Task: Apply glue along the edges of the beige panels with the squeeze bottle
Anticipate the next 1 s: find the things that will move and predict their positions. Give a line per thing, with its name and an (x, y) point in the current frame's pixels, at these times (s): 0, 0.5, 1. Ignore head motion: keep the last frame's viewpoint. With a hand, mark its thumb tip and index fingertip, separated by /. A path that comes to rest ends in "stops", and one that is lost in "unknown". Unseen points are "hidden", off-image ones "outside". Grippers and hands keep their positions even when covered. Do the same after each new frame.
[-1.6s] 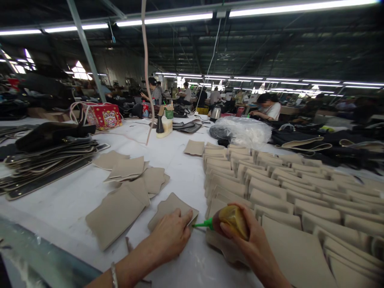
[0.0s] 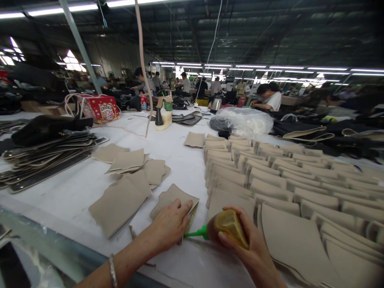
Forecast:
glue squeeze bottle with green nozzle: (226, 228) (232, 209) (230, 217)
right hand: (222, 230)/(227, 211) (224, 212)/(231, 197) (224, 218)/(229, 200)

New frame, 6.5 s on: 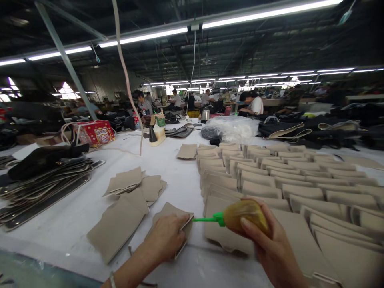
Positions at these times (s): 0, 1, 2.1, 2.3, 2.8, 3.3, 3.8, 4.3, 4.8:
glue squeeze bottle with green nozzle: (245, 218) (217, 218) (218, 222) (216, 227) (215, 239) (218, 236) (216, 245) (220, 233) (221, 231)
left hand: (178, 232)/(191, 218) (181, 232)/(188, 219) (178, 235)/(187, 223) stops
right hand: (243, 218)/(245, 202) (209, 222)/(216, 204) (210, 226)/(216, 210) (210, 231)/(214, 214) (211, 242)/(215, 220) (211, 243)/(217, 222) (211, 245)/(215, 224) (215, 238)/(219, 216) (216, 238)/(219, 214)

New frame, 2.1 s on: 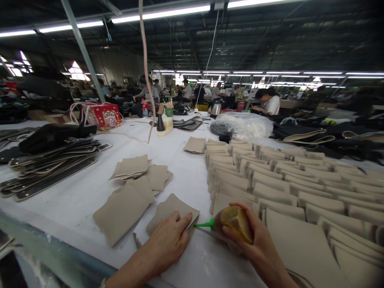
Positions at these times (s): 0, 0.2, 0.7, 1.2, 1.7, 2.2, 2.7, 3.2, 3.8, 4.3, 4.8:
glue squeeze bottle with green nozzle: (232, 223) (230, 228) (228, 240) (232, 237) (228, 247) (233, 234) (234, 232) (234, 232) (233, 226) (232, 234) (232, 254)
right hand: (224, 226)/(229, 209) (224, 232)/(228, 213) (224, 243)/(227, 219) (224, 244)/(229, 222) (224, 246)/(227, 223) (227, 239)/(232, 216) (228, 238)/(232, 214) (227, 237)/(232, 214) (227, 230)/(232, 208) (228, 231)/(233, 214) (230, 249)/(233, 231)

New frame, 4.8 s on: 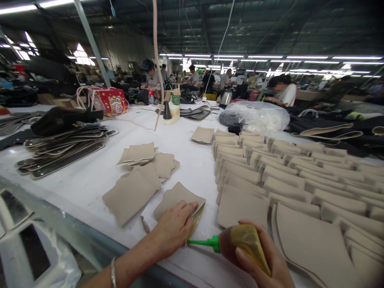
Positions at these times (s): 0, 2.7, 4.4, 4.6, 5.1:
glue squeeze bottle with green nozzle: (242, 246) hidden (279, 215) (285, 218) (289, 224)
stack of beige panels: (179, 208) hidden (202, 136) stops
stack of beige panels: (138, 154) (138, 154) (190, 214) (185, 215) (179, 220)

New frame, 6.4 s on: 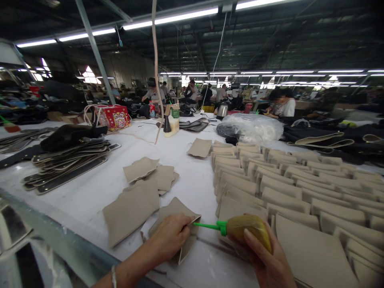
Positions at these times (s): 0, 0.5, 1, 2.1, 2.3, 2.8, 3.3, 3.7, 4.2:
glue squeeze bottle with green nozzle: (247, 233) (240, 238) (239, 240) (237, 241) (240, 234) (233, 258) (236, 260) (232, 267) (236, 246)
left hand: (187, 226)/(193, 235) (187, 227)/(198, 229) (186, 230)/(196, 225) (188, 230)/(200, 223) stops
right hand: (247, 228)/(249, 217) (236, 234)/(244, 220) (232, 237)/(240, 219) (234, 237)/(239, 221) (232, 233)/(241, 218) (230, 251)/(234, 231) (231, 257)/(237, 238) (229, 261)/(234, 240) (232, 242)/(238, 224)

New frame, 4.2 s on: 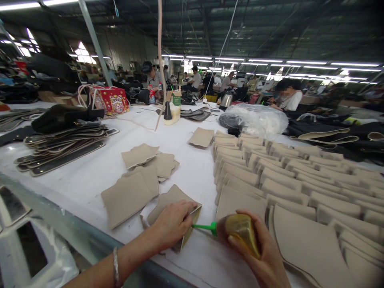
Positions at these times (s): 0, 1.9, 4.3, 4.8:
glue squeeze bottle with green nozzle: (237, 233) (236, 251) hidden hidden
stack of beige panels: (174, 213) (173, 214) (207, 136) (204, 137)
left hand: (189, 215)/(200, 207) (188, 213)/(201, 206) (195, 139)/(191, 141) (148, 161)/(147, 157)
right hand: (233, 229)/(239, 213) (232, 245)/(239, 225) unknown

